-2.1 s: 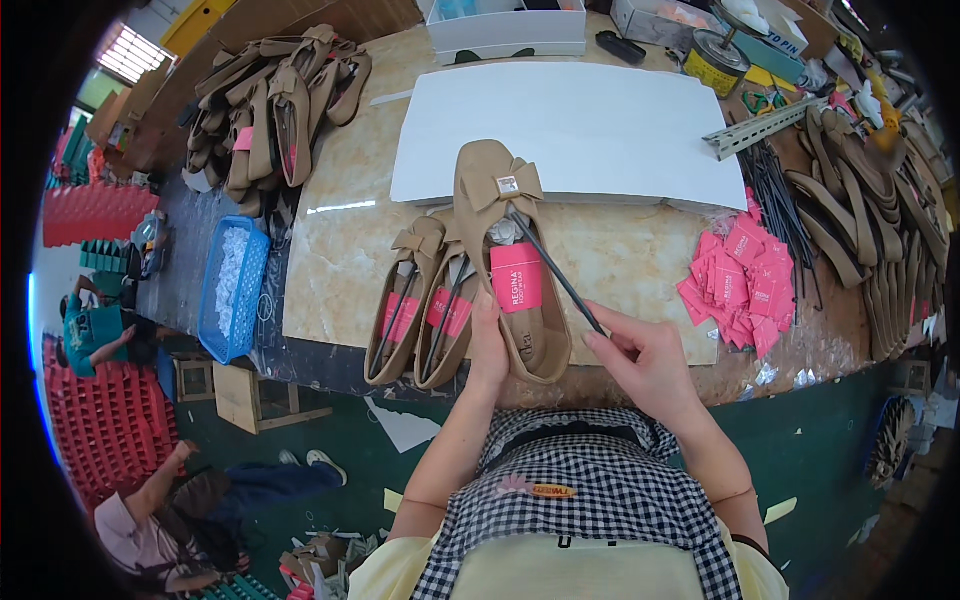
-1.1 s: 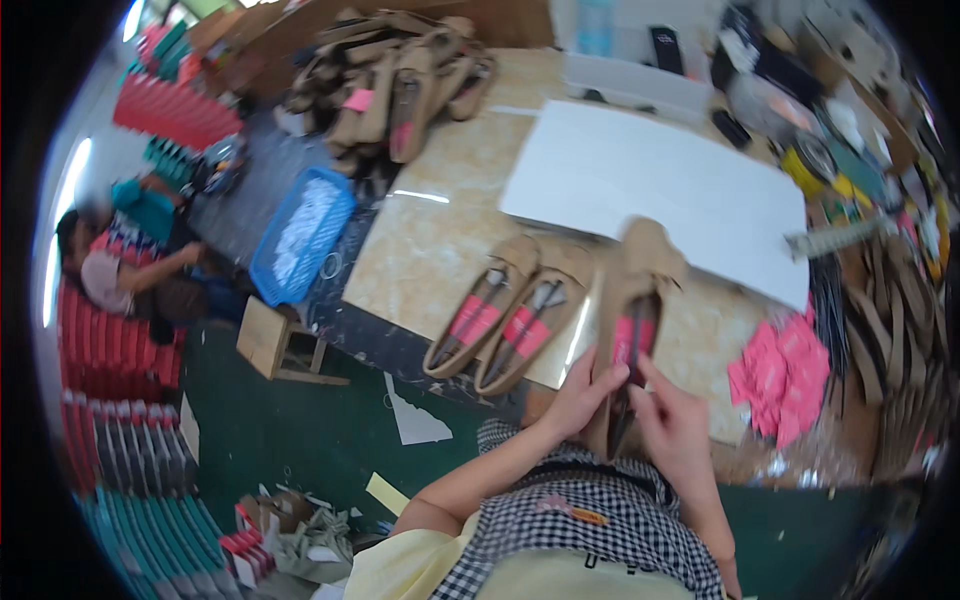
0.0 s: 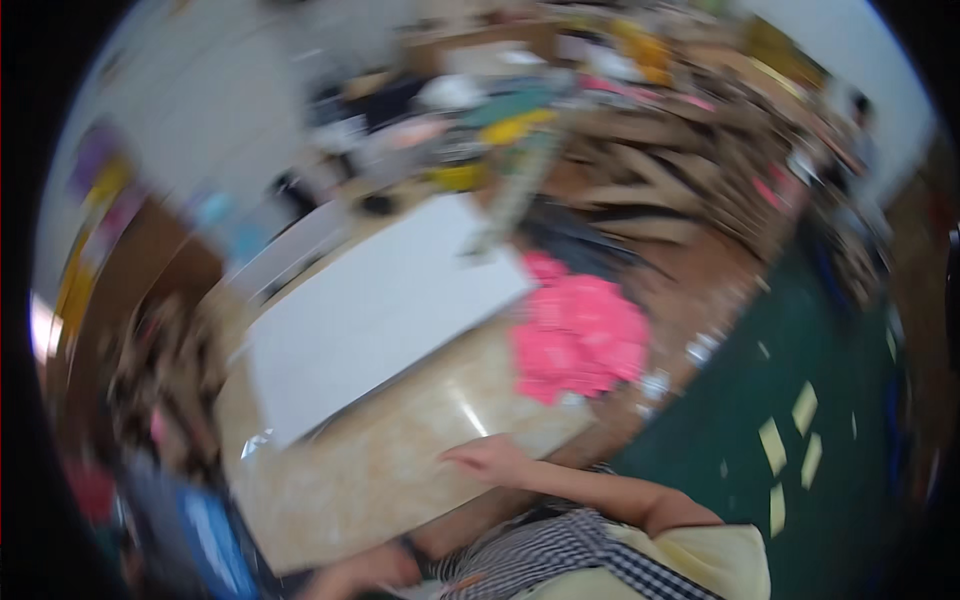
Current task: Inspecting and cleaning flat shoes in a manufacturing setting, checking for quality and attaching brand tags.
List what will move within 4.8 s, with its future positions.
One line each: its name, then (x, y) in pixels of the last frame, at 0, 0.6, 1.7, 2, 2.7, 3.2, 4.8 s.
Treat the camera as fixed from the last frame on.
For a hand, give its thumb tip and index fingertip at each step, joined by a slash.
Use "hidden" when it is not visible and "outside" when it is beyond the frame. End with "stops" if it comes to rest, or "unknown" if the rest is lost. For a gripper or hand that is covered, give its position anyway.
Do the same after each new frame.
tan flat shoe with bow: hidden hidden (682, 308) (682, 240) (376, 506) (367, 505) (367, 505)
tan flat shoe with bow: hidden hidden (680, 277) (714, 266) (425, 440) (432, 471) (376, 484)
tan flat shoe with bow: hidden hidden (690, 256) (732, 277) (466, 483) (494, 428) (468, 431)
white stuffing paper: hidden hidden hidden hidden hidden (362, 331) (453, 418)
left hand: (401, 517)/(397, 513) (603, 440)/(589, 435) (467, 554)/(454, 539) (505, 529)/(503, 504) (385, 513)/(376, 499) (519, 523)/(506, 503) (569, 481)/(525, 447)
right hand: (458, 465)/(445, 456) (775, 191)/(781, 197) (714, 297)/(706, 264) (729, 246)/(716, 233) (471, 444)/(461, 418) (545, 416)/(529, 391) (478, 412)/(454, 389)

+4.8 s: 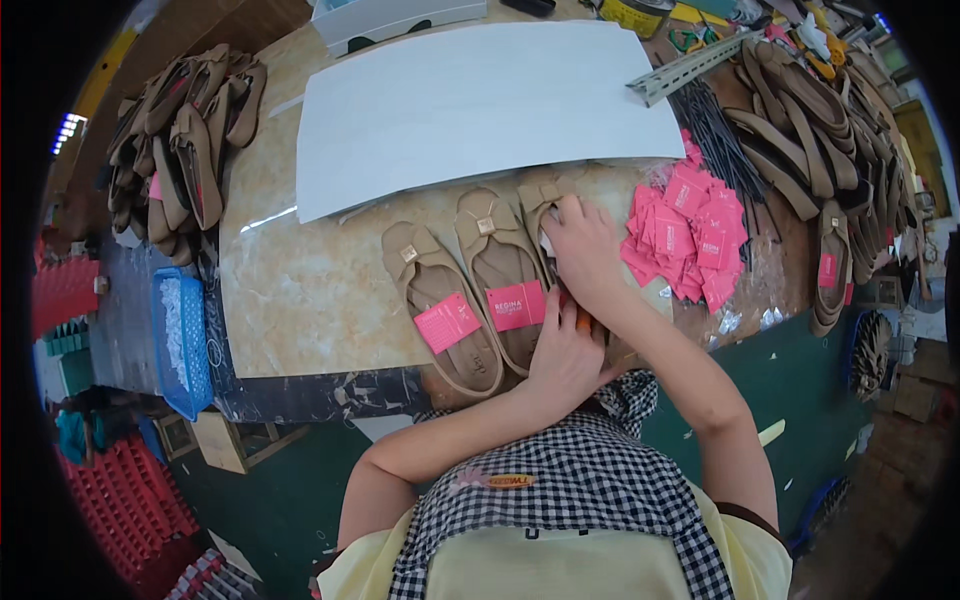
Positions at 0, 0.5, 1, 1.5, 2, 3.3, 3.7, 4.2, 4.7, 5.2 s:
tan flat shoe with bow: (441, 310) (441, 310) (441, 310) (441, 310) (441, 310) (441, 310) (413, 294) (444, 297) (430, 281) (445, 251)
white stuffing paper: (549, 240) (561, 223) stops
white stuffing paper: (480, 112) (472, 107) (588, 335) (524, 253) (496, 258) hidden (496, 241) stops
white stuffing paper: hidden hidden (469, 108) (469, 108) (469, 108) (536, 334) (442, 309) (430, 265) (413, 243) (423, 199)
left hand: (620, 367)/(594, 310) (482, 111)/(471, 66) (589, 327)/(598, 302) (567, 347)/(532, 305) (584, 382)/(551, 322) (517, 315)/(506, 281) (512, 364)/(475, 318) (535, 383)/(495, 336) (383, 319)/(424, 300) (378, 290)/(448, 265)
right hand: (563, 248)/(552, 211) (591, 257)/(598, 215) (596, 302)/(564, 291) (536, 271)/(519, 230) (501, 243)/(495, 185) (537, 285)/(529, 237) (448, 294)/(428, 278) (439, 261)/(429, 219) (693, 197)/(694, 176) (772, 267)/(762, 247)

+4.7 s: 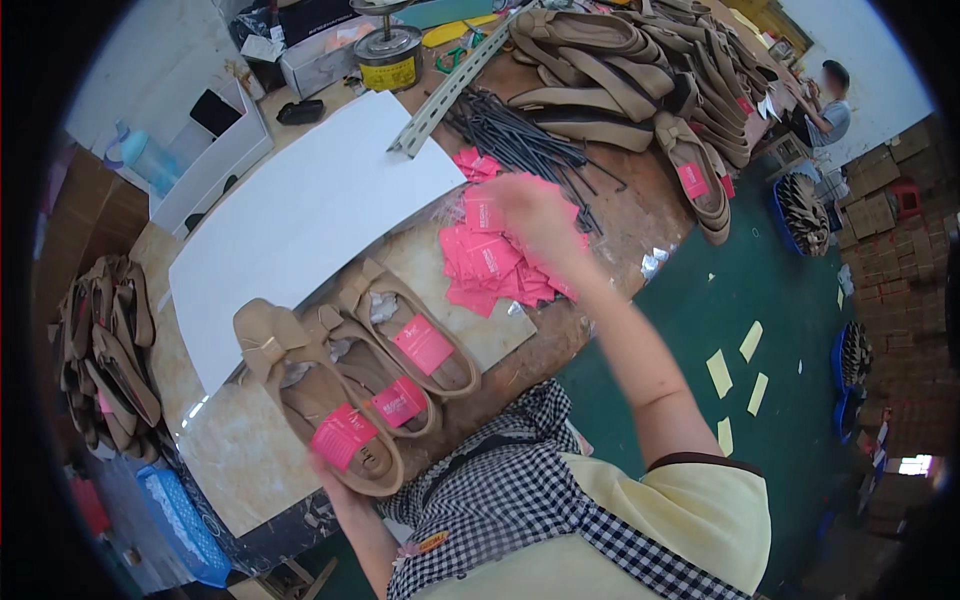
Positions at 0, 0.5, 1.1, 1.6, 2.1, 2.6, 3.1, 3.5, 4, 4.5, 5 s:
tan flat shoe with bow: (318, 399) (304, 375) (320, 355) (288, 371) (300, 370) (270, 444) (285, 468) stops
tan flat shoe with bow: (375, 375) (375, 375) (375, 375) (375, 375) (375, 375) (375, 375) (352, 397) (326, 351) (313, 367) (335, 368) (314, 429)
white stuffing paper: (341, 346) (341, 346) (341, 346) (341, 346) (341, 346) (341, 346) (323, 359) (299, 313) (293, 328) hidden hidden
white stuffing paper: (294, 374) (275, 340) (293, 318) (272, 332) hidden hidden hidden hidden hidden hidden hidden
black plastic shoe stick: hidden (626, 221) (578, 155) (327, 352) (313, 360) (298, 420) (287, 477) stops
black plastic shoe stick: hidden hidden hidden hidden hidden (558, 164) (624, 181) (369, 346) (334, 365) (340, 364) (316, 442)
left hand: (298, 445)/(329, 414) (272, 427)/(319, 382) (284, 417)/(325, 371) (280, 431)/(310, 380) (305, 435)/(334, 380) (299, 434)/(274, 427) (318, 429)/(385, 403) (308, 400)/(351, 364) (306, 410)/(327, 373) (326, 421)/(362, 370) (403, 375)/(367, 343)
right hand: (489, 210)/(481, 190) (622, 216)/(606, 202) (563, 202)/(564, 180) (364, 398)/(339, 376) (347, 408)/(328, 383) (548, 165)/(554, 164) (623, 176)/(628, 169) (425, 378)/(406, 346) (379, 404)/(361, 382) (365, 399)/(352, 370) (595, 168)/(595, 156)

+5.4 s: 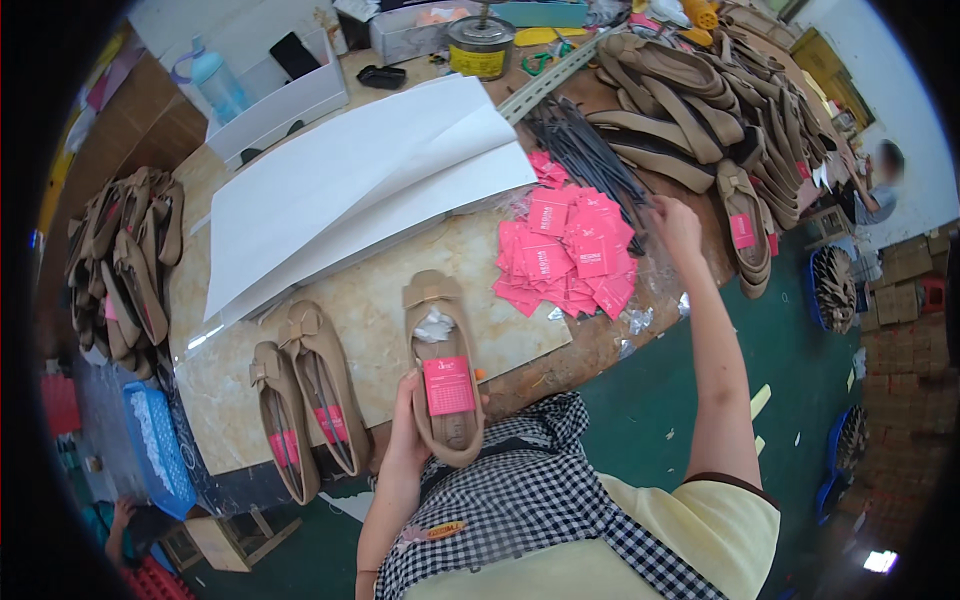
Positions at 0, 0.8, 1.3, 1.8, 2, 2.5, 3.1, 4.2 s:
tan flat shoe with bow: (283, 421) (283, 421) (283, 421) (278, 421) (274, 428) (102, 321) hidden hidden
tan flat shoe with bow: (326, 387) (326, 387) (326, 387) (307, 373) (302, 380) (119, 302) hidden hidden
tan flat shoe with bow: (442, 367) (363, 346) (401, 340) (358, 399) (336, 414) (133, 286) hidden hidden
white stuffing paper: (435, 324) (334, 305) hidden hidden hidden hidden hidden hidden
black plastic shoe stick: (636, 198) (382, 331) (417, 334) (374, 405) (354, 415) hidden hidden hidden
tan flat shoe with bow: (742, 225) (742, 225) (742, 225) (742, 225) (742, 225) (742, 225) (742, 225) (321, 402)
left hand: (406, 365)/(454, 359) (345, 370)/(395, 342) (432, 361)/(424, 338) (362, 417)/(321, 379) (347, 423)/(300, 385) (112, 313)/(88, 301) (276, 304)/(278, 265) (333, 428)/(324, 407)
right hand: (653, 211)/(658, 204) (427, 375)/(415, 344) (439, 376)/(425, 343) (476, 336)/(464, 328) (466, 337)/(453, 334) (470, 339)/(459, 339) (549, 291)/(542, 274) (446, 356)/(440, 318)

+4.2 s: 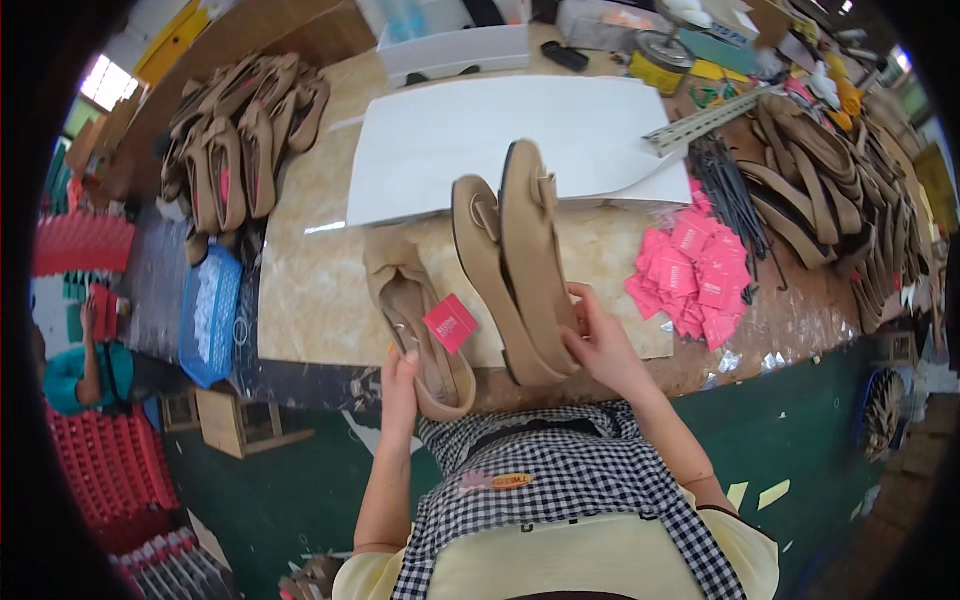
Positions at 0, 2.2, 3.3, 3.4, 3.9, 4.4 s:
tan flat shoe with bow: (420, 327) (471, 289) stops
tan flat shoe with bow: (492, 282) (528, 286) stops
tan flat shoe with bow: (537, 255) (572, 242) (588, 275) (588, 287) stops
white stuffing paper: (510, 138) (602, 354) (587, 259) stops
white stuffing paper: hidden (522, 148) (522, 148) (525, 146) (592, 268) (577, 231)
left hand: (416, 357)/(411, 335) (580, 344)/(586, 313) (624, 338)/(605, 297) (568, 215)/(557, 175) (604, 330)/(614, 302) (549, 295)/(538, 268)
right hand: (559, 326)/(566, 290) (609, 328)/(591, 316) (592, 258)/(606, 220) (597, 277)/(613, 233) (622, 289)/(600, 271) (557, 269)/(563, 219)

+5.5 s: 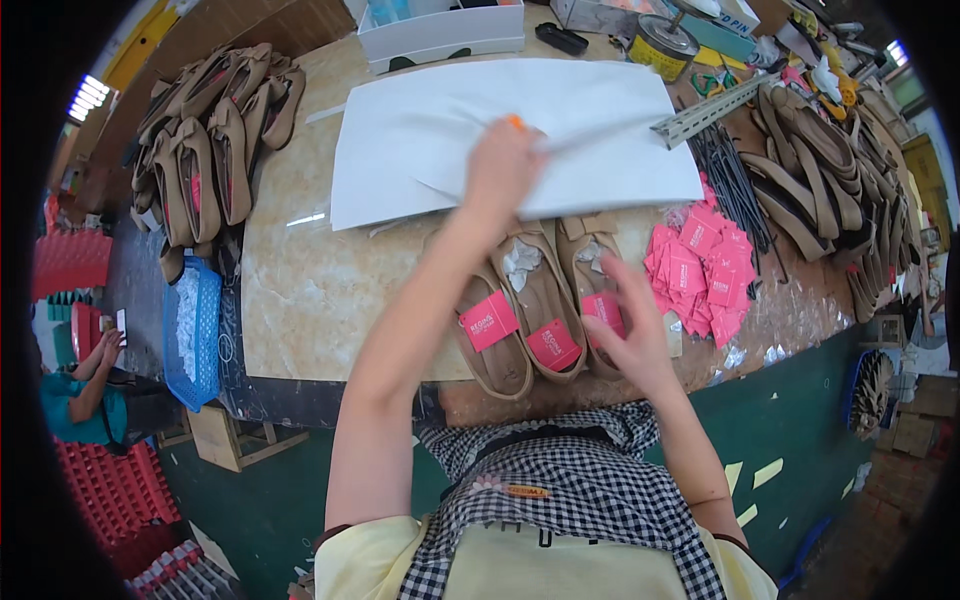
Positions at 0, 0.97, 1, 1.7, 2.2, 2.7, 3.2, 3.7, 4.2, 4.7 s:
tan flat shoe with bow: (489, 322) (473, 304) (470, 303) (448, 298) (447, 261) (464, 252) (485, 261) (488, 256) (459, 254) (465, 287)
white stuffing paper: (513, 142) (458, 301) (453, 297) (426, 285) (435, 219) (460, 205) (489, 216) (480, 212) (451, 219) (446, 242)
black plastic shoe stick: hidden hidden hidden hidden (754, 233) (787, 281) (814, 262) (600, 259) (496, 252) (459, 287)
left hand: (546, 158)/(541, 137) (558, 385)/(520, 338) (560, 388)/(524, 340) (444, 344)/(432, 313) (413, 290)/(469, 269) (420, 277)/(482, 255) (442, 287)/(507, 267) (447, 287)/(487, 266) (425, 295)/(460, 271) (444, 309)/(494, 302)
right hand: (590, 317)/(604, 266) (479, 300)/(464, 278) (470, 294)/(456, 272) (478, 267)/(488, 197) (740, 227)/(747, 225) (805, 302)/(805, 294) (809, 262)/(801, 258) (616, 332)/(620, 272) (537, 312)/(526, 292) (596, 330)/(584, 295)

